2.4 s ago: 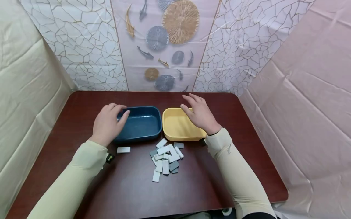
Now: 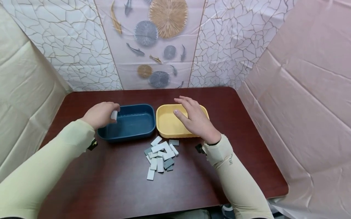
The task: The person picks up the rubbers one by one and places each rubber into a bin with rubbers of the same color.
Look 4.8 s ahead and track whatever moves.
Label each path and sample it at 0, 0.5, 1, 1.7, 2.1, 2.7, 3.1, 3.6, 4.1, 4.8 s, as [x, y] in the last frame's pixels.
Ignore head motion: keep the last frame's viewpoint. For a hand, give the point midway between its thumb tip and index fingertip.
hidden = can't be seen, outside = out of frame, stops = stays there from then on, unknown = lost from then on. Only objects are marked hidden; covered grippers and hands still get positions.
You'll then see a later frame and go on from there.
white rectangular rubber: [157, 148] [157, 148] [155, 148] [153, 149] [144, 133] [122, 121] stops
left hand: [123, 118] [123, 122] [123, 122] [104, 115] stops
right hand: [178, 106] [167, 135] [161, 148] [158, 148] [146, 134] [125, 121] [123, 121] [122, 121] [142, 114] [158, 147]

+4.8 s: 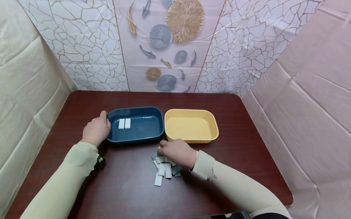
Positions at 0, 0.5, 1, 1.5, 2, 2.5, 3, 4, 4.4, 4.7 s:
white rectangular rubber: [161, 150] [156, 133] [136, 119] [133, 123] stops
white rectangular rubber: [181, 155] [181, 155] [181, 155] [181, 155] [181, 155] [181, 155] [182, 157] [143, 118] [139, 122] [138, 123]
right hand: [167, 151] [158, 134] [138, 119] [136, 123] [136, 118] [163, 136] [184, 154] [144, 118] [141, 123] [141, 124]

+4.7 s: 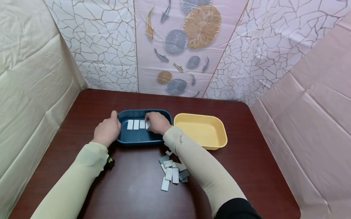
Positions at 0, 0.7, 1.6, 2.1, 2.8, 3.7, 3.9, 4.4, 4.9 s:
white rectangular rubber: [183, 167] [183, 167] [184, 164] [169, 126] [156, 121] [154, 125] stops
right hand: [150, 126] [171, 127] [189, 161] [169, 128] [157, 121] [156, 125] [156, 125] [165, 122] [174, 150]

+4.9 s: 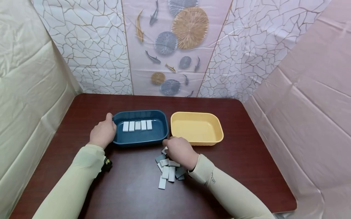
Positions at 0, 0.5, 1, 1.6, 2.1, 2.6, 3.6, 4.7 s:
white rectangular rubber: [165, 150] [165, 152] [165, 147] [152, 123] [153, 125] stops
white rectangular rubber: [176, 155] [176, 155] [176, 155] [176, 155] [176, 155] [176, 156] [175, 157] [159, 122]
right hand: [169, 148] [168, 153] [167, 147] [155, 122] [155, 120] [156, 123] [178, 153] [161, 122]

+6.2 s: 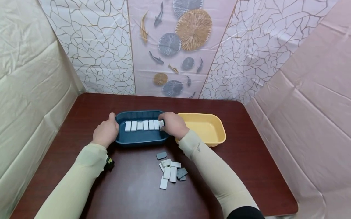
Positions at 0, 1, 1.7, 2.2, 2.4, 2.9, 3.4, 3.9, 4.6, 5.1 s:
white rectangular rubber: [175, 164] [179, 162] [178, 160] [168, 144] [154, 133] [133, 134] [126, 138] stops
right hand: [164, 125] [182, 163] [180, 162] [170, 147] [156, 136] [136, 136] [129, 137] [129, 136] [173, 167] [175, 174]

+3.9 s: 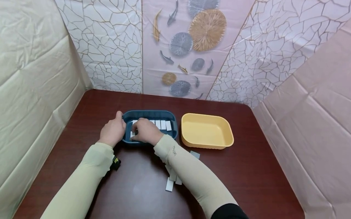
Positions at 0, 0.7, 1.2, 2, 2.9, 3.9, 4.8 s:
white rectangular rubber: [179, 181] [179, 181] [180, 178] [144, 132] [139, 137] stops
white rectangular rubber: [174, 165] [174, 165] [174, 165] [174, 165] hidden [173, 164] [152, 135]
right hand: [137, 135] [180, 169] [182, 177] [146, 133] [142, 138] [176, 165] [155, 136]

